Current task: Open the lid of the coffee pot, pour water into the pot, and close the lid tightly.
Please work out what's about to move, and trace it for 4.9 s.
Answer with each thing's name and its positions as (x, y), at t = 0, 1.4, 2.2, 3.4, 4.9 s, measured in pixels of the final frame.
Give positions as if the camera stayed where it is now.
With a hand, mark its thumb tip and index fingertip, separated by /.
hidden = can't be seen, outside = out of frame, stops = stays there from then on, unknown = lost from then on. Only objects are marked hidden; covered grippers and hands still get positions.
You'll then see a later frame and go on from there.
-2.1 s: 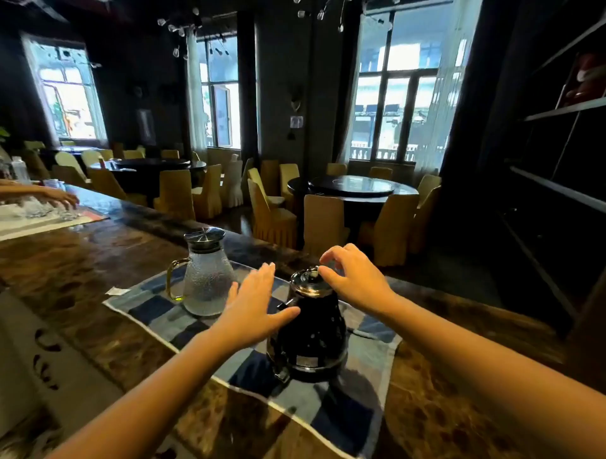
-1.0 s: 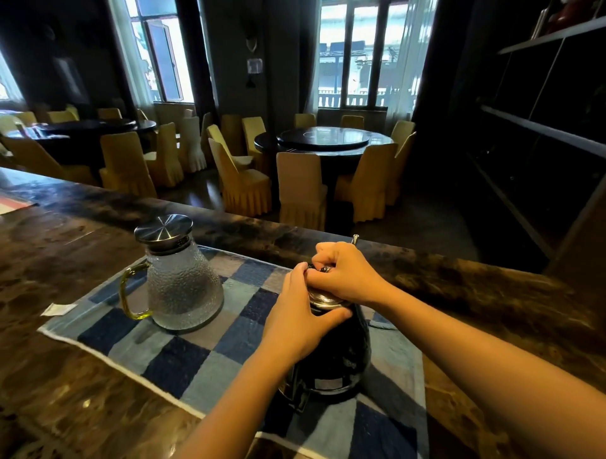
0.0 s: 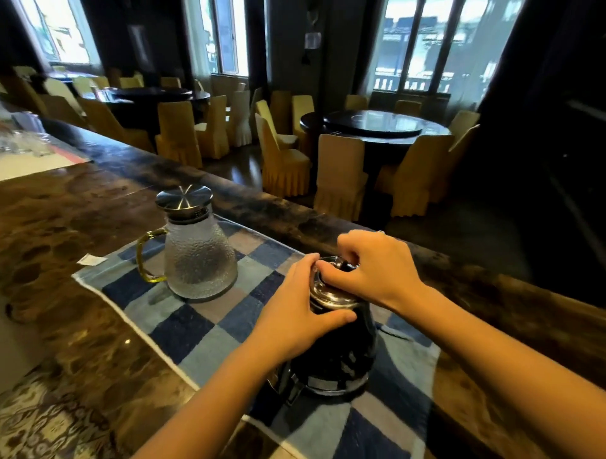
round metal coffee pot lid: (333, 287) (346, 261) (443, 341) (484, 371) (484, 371)
textured glass pitcher with yellow handle: (196, 248) (196, 248) (196, 248) (196, 248) (216, 245)
left hand: (357, 314)/(324, 248) (357, 314)/(330, 259) (490, 383)/(461, 303) (504, 375)/(473, 301) (155, 238)/(181, 239)
right hand: (317, 257)/(352, 264) (336, 240)/(327, 240) (440, 335)/(432, 333) (490, 345)/(485, 316) (153, 229)/(133, 247)

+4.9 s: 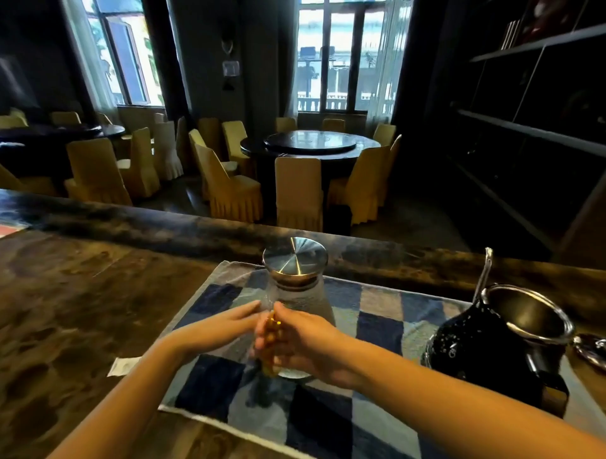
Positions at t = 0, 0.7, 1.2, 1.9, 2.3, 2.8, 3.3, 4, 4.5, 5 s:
textured glass pitcher with yellow handle: (297, 301) (346, 285) (498, 168) outside outside outside outside outside outside outside
left hand: (282, 315)/(280, 305) (350, 302)/(328, 262) (587, 194)/(489, 140) outside outside outside outside outside outside outside
right hand: (270, 304)/(255, 335) (367, 234)/(397, 264) outside outside outside outside (598, 240)/outside (585, 246)/outside (576, 249)/outside (582, 247)/outside

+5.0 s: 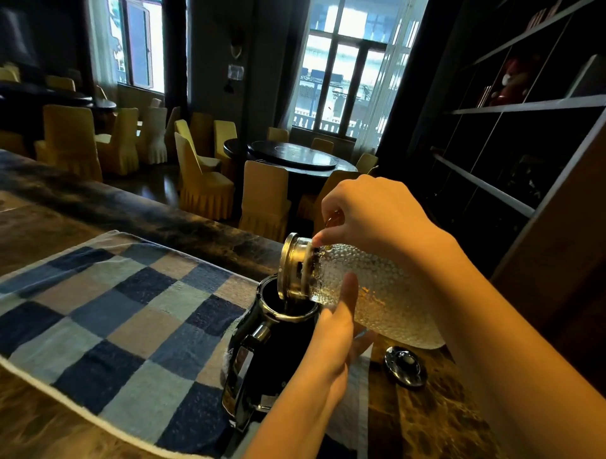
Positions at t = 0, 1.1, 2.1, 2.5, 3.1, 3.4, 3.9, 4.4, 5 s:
textured glass pitcher with yellow handle: (369, 289) (375, 317) (136, 252) (133, 276) stops
left hand: (355, 274)/(362, 280) (363, 285)/(363, 258) (128, 232)/(137, 203) (123, 260)/(135, 226) (97, 249)/(120, 240) (87, 255)/(104, 244) (270, 319)/(260, 254) (305, 318)/(268, 260) (302, 320)/(274, 277)
right hand: (302, 236)/(328, 218) (404, 251)/(403, 318) (59, 248)/(57, 277) (49, 277)/(43, 303) (70, 323)/(75, 306) (115, 318)/(126, 280) (275, 328)/(283, 276) (374, 353)/(384, 326) (405, 341)/(406, 354)

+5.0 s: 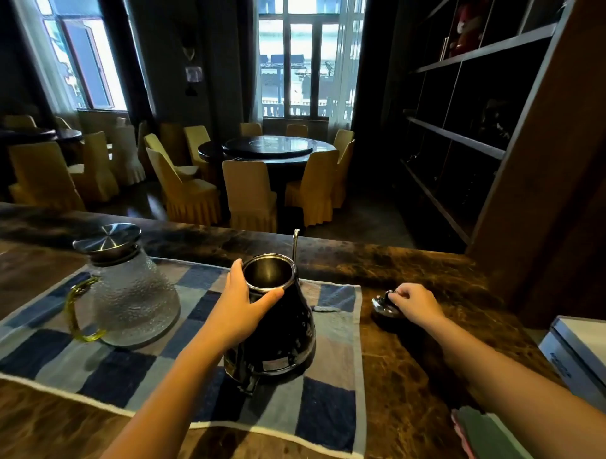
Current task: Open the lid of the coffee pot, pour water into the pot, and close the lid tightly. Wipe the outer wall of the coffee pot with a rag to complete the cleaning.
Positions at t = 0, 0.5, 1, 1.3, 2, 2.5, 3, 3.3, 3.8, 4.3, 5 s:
round metal coffee pot lid: (387, 305) (271, 255) (264, 273) (262, 275) (282, 273) stops
green and pink rag: (487, 436) (487, 436) (487, 436) (487, 436) (487, 436) outside (445, 369) (358, 304) (346, 356) (360, 276) (305, 302)
left hand: (283, 290)/(253, 259) (280, 290)/(254, 257) (279, 289)/(252, 257) (281, 288)/(255, 259) (279, 301)/(255, 260) (300, 281)/(276, 249) (298, 254)/(296, 257) (295, 253)/(295, 256) stops
right hand: (387, 293)/(390, 304) (254, 242)/(282, 250) (246, 258)/(269, 265) (249, 253)/(268, 264) (317, 249)/(313, 270) (484, 416)/(503, 399) (450, 317)/(450, 329) (363, 323)/(370, 328) (347, 368)/(347, 374) (360, 273)/(354, 266) (313, 309)/(316, 304)

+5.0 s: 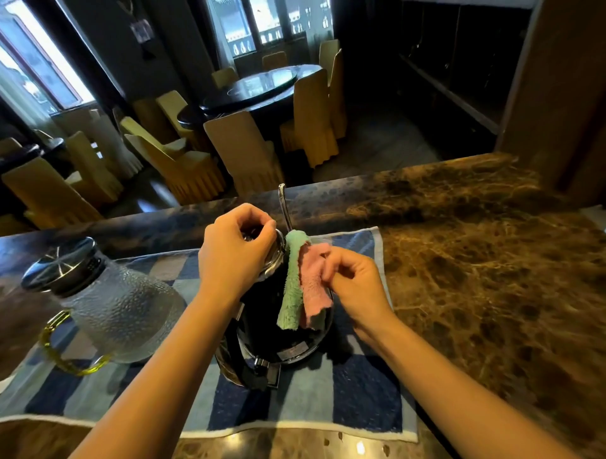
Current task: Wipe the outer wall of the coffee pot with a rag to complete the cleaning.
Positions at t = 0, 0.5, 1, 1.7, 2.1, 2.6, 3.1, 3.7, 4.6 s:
green and pink rag: (305, 279) (295, 272) (298, 282) (293, 307) (316, 310) (306, 300) (307, 264) (314, 283) (298, 304)
left hand: (272, 219)/(274, 225) (273, 217)/(275, 222) (273, 218)/(277, 222) (273, 218)/(275, 222) (275, 220)/(276, 223) (271, 279)/(268, 223) (273, 280)/(266, 223) (272, 281)/(263, 225) (279, 276)/(263, 222)
right hand: (321, 277)/(320, 277) (293, 272)/(292, 227) (305, 257)/(290, 252) (293, 285)/(306, 246) (313, 283)/(320, 268) (309, 280)/(310, 265) (312, 249)/(305, 272) (302, 251)/(285, 253) (278, 225)/(265, 213)

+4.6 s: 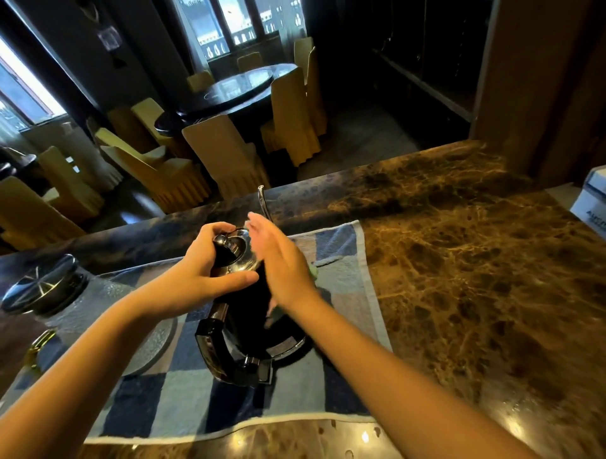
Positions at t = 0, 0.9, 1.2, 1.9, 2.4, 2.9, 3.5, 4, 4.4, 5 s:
green and pink rag: (277, 301) (288, 298) (293, 288) (286, 267) (241, 233) (247, 242) (292, 294) (301, 285) (292, 304) (294, 262)
left hand: (260, 276)/(243, 225) (260, 280)/(243, 223) (257, 283)/(243, 221) (256, 271)/(241, 219) (261, 279)/(242, 220) (254, 296)/(238, 214) (252, 282)/(243, 215) (250, 282)/(244, 221) (249, 283)/(243, 221) (255, 282)/(237, 216)
right hand: (257, 226)/(245, 216) (290, 266)/(283, 249) (264, 220)/(247, 230) (266, 233)/(257, 256) (244, 223)/(228, 215) (249, 242)/(241, 221) (240, 293)/(269, 242) (256, 248)/(259, 219) (284, 249)/(265, 253) (293, 254)/(279, 253)

